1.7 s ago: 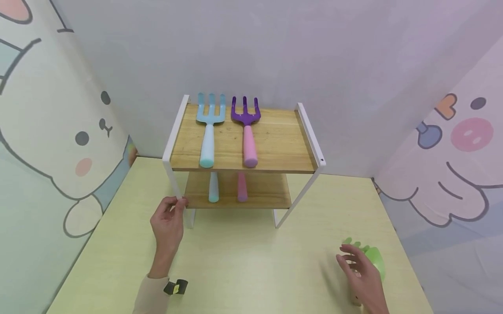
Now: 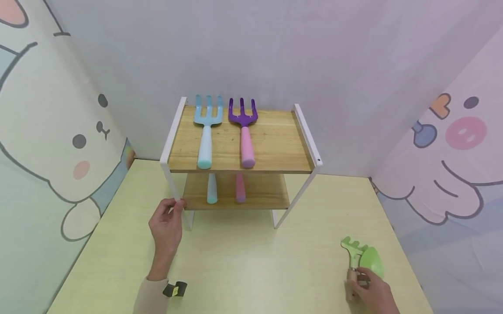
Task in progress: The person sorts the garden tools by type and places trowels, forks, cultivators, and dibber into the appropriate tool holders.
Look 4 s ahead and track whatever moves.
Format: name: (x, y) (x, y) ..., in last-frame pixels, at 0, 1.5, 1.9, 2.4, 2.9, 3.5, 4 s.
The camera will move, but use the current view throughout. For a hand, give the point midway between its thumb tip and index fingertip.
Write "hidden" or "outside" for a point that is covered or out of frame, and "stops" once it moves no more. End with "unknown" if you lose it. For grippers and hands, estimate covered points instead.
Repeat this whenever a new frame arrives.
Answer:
green hand rake with wooden handle: (354, 263) (340, 252) (339, 247) (336, 244) (333, 240) (325, 235) (318, 221)
right hand: (355, 280) (345, 267) (343, 263) (341, 261) (340, 258) (332, 254) (325, 240)

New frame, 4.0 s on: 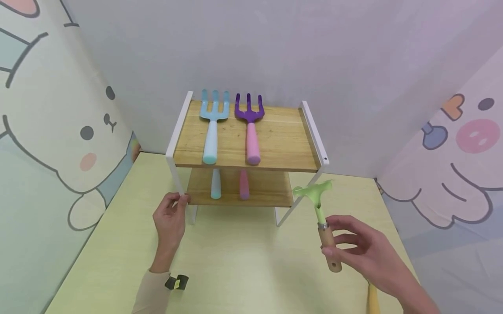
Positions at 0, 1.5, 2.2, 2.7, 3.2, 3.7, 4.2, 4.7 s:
green hand rake with wooden handle: (322, 221) (302, 158) (302, 137) (298, 130) (293, 127) (290, 126) (285, 126) (285, 126)
right hand: (329, 240) (309, 177) (305, 154) (300, 144) (293, 138) stops

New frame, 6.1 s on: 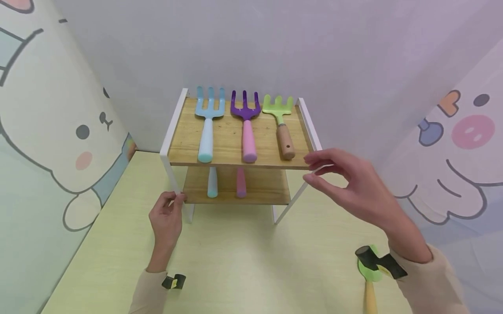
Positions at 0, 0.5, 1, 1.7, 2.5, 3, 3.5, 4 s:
right hand: (309, 172) (313, 188) (318, 202) (324, 220) (334, 236) (346, 248) (357, 259) (369, 273)

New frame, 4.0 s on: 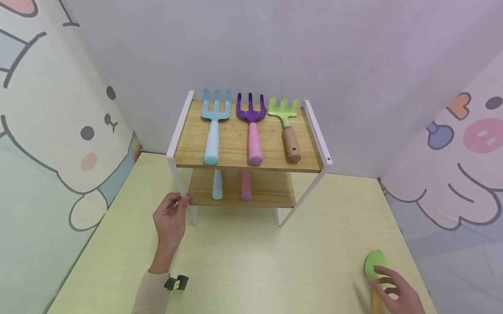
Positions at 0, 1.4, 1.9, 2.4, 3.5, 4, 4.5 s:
green trowel with yellow handle: (376, 283) hidden hidden (370, 279) (351, 259) (338, 256) (322, 254)

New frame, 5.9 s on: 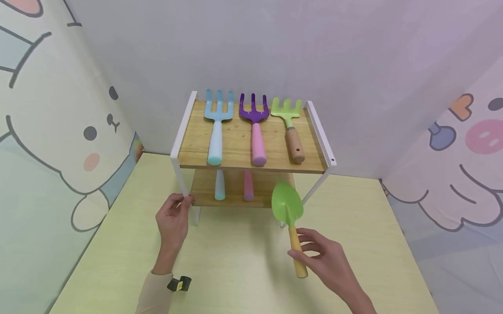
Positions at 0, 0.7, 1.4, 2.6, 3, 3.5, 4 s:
green trowel with yellow handle: (292, 229) (284, 210) (283, 195) (274, 180) (273, 178) stops
right hand: (293, 248) (284, 228) (281, 209) (270, 190) (273, 190) (276, 180) (277, 179)

